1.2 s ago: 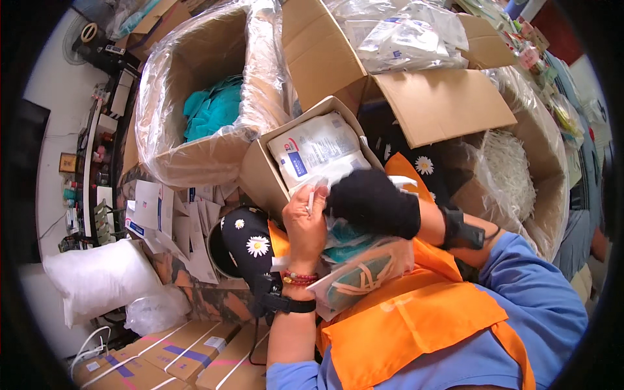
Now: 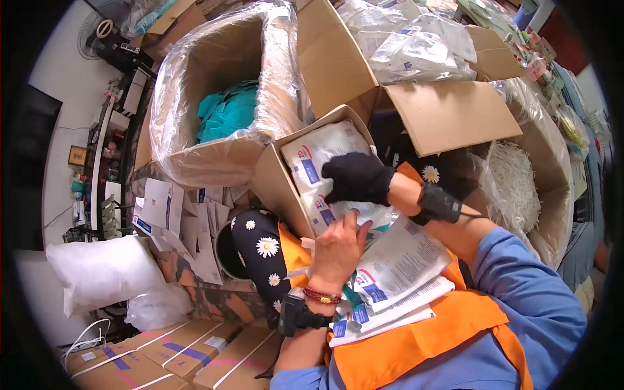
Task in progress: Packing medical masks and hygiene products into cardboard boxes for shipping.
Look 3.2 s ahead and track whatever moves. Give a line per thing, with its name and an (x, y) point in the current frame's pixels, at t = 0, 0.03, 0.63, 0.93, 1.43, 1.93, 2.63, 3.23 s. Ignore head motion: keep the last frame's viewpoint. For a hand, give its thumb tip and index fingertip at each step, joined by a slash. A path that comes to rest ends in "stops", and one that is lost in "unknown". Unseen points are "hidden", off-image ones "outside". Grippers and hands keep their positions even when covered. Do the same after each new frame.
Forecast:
white printed mask packet: (336, 208) (335, 206) (350, 193) stops
clear packet with teal mask: (376, 229) (376, 229) (334, 231) (336, 243) (349, 249) (352, 235) (356, 243) (364, 256)
left hand: (363, 226)/(352, 221) (362, 225)/(350, 218) (320, 210)/(317, 215) (320, 210)/(317, 215) (322, 203)/(315, 197) (322, 203)/(311, 190) (317, 210)/(313, 212) (307, 211)/(314, 221)
right hand: (332, 199)/(334, 182) (333, 201)/(335, 184) (335, 217)/(336, 206) (343, 237)/(343, 233) (346, 246)/(347, 235) (331, 207)/(323, 188) (332, 218)/(333, 209) (341, 232)/(342, 227)

